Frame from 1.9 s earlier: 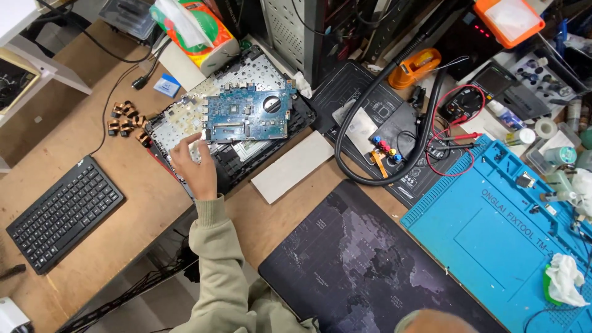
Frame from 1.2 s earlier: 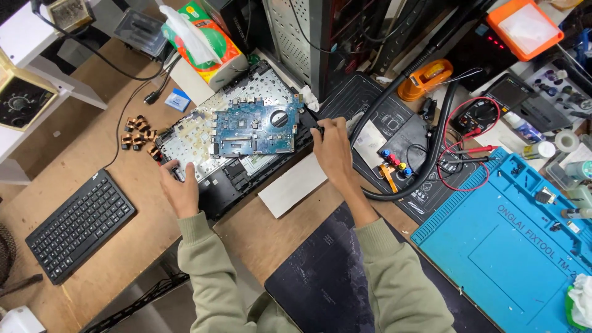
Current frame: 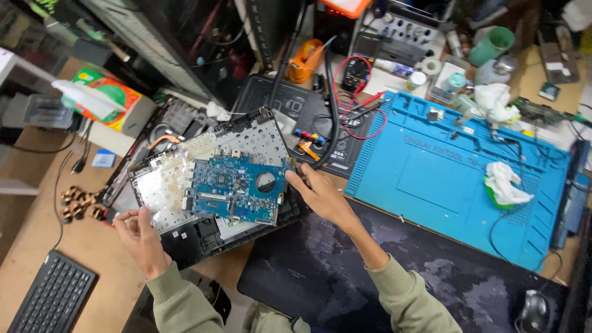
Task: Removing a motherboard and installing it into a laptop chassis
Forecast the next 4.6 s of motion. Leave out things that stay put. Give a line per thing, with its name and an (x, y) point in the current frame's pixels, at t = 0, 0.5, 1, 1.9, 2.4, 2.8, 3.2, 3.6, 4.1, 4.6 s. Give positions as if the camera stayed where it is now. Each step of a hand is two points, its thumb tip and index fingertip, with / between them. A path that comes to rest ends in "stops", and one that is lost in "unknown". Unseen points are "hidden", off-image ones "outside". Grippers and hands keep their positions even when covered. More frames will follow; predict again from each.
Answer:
blue laptop motherboard: (235, 188) (367, 202) (424, 215) (420, 214) (421, 214) (436, 214) (447, 197) (431, 200) (410, 204) (418, 197)
black laptop chassis with silver plate: (218, 187) (360, 194) (432, 208) (441, 207) stops
left hand: (143, 208)/(137, 214) (281, 169)/(276, 167) (358, 163)/(348, 159) (385, 185)/(378, 169) (391, 193)/(385, 178) (390, 194)/(385, 183) (436, 236)/(444, 203) (366, 214)/(397, 202) (353, 188)/(382, 191) (381, 216)/(406, 195)
right hand: (289, 174)/(303, 189) (424, 212)/(431, 240) (479, 234)/(482, 271) (475, 237)/(473, 255) (480, 239)/(484, 240) (496, 227)/(519, 216) (458, 240)/(474, 224) (392, 248)/(401, 217) (504, 248)/(510, 237) (431, 267)/(445, 221)

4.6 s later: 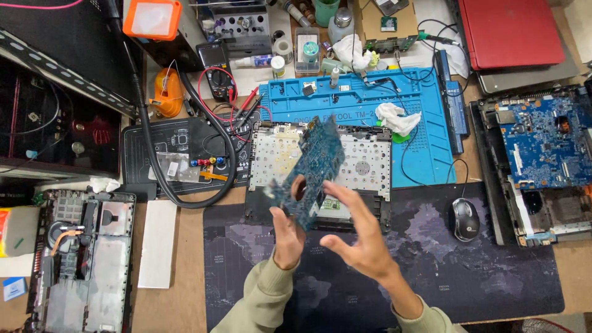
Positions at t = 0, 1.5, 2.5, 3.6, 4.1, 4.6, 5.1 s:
blue laptop motherboard: (311, 172) (331, 166) (330, 195) (310, 149) (294, 150) (294, 149) (291, 154)
left hand: (275, 211)/(299, 176) (255, 189)/(262, 175) (282, 184)/(281, 191) (258, 152)/(265, 143) (241, 143)/(248, 127) (245, 154)/(244, 137) (246, 155)/(246, 140)
right hand: (326, 238)/(330, 186) (407, 180)/(374, 161) (360, 202)/(354, 187) (355, 149)/(357, 138) (338, 152)/(343, 141) (333, 152)/(339, 136) (331, 159)/(338, 146)

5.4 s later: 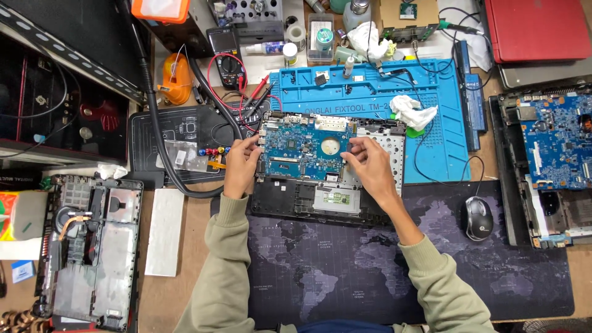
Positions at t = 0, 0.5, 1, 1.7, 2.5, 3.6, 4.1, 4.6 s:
blue laptop motherboard: (304, 148) (305, 145) (307, 148) (307, 148) (312, 143) (313, 143) (311, 144) (314, 140)
black laptop chassis with silver plate: (328, 172) (328, 172) (328, 172) (339, 169) stops
left hand: (258, 149)/(257, 135) (259, 147)/(258, 132) (265, 163)/(256, 142) (275, 157)/(270, 141) (265, 142)/(268, 134) (267, 144)/(268, 136) stops
right hand: (342, 155)/(351, 143) (344, 152)/(352, 138) (384, 174)/(400, 157) (398, 157)/(410, 157) (357, 139)/(365, 127) (359, 141)/(357, 133) (360, 141)/(357, 138) (361, 143)/(358, 140)

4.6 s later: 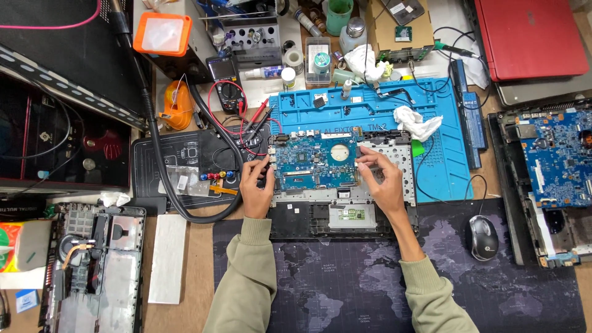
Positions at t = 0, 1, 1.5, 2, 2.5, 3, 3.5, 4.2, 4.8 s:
left hand: (270, 168)/(268, 155) (270, 167)/(266, 156) (275, 168)/(269, 149) (278, 169)/(276, 150) (279, 169)/(282, 155) (281, 169)/(282, 155) (284, 181)/(278, 165) (288, 181)/(285, 172) (264, 174)/(262, 163)
right hand: (360, 166)/(357, 162) (360, 164)/(358, 164) (351, 167)/(354, 153) (348, 171)/(352, 152) (347, 171)/(348, 155) (347, 170)/(349, 157) (367, 178)/(369, 163) (401, 189)/(404, 187) (396, 196)/(402, 188)

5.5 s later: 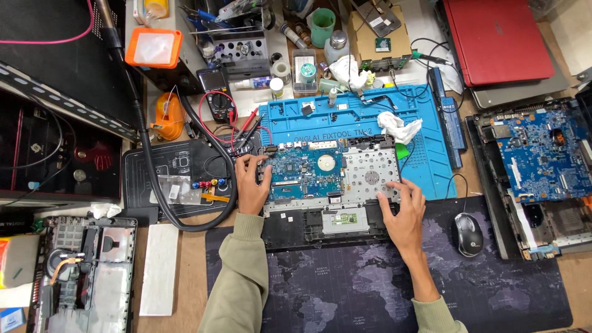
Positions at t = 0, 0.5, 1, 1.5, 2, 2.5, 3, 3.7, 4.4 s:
right hand: (378, 197)/(387, 187) (379, 196)/(387, 186) (380, 196)/(388, 187) (381, 197)/(387, 187) (380, 197)/(388, 186) (357, 194)/(355, 178) (358, 198)/(335, 185) (351, 198)/(334, 186) (347, 198)/(334, 187)

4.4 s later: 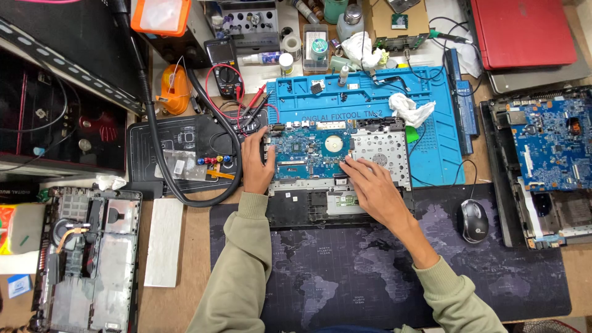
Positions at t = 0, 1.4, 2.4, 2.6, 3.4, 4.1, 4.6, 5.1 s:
slim dark screwdriver: hidden hidden (218, 29) (217, 31) (403, 135) (407, 144) (417, 142) (417, 142)
left hand: (272, 146)/(268, 128) (255, 145)/(260, 128) (259, 143)/(262, 130) (259, 143)/(262, 130) (264, 144)/(269, 132) (275, 129)/(277, 118) (336, 113)/(340, 107) (354, 104)/(362, 102)
right hand: (352, 180)/(340, 168) (273, 96)/(239, 76) (240, 66)/(214, 33) (251, 67)/(213, 36) (401, 143)/(398, 153) (404, 143)/(397, 146) (422, 142)/(411, 149) (422, 141)/(410, 148)

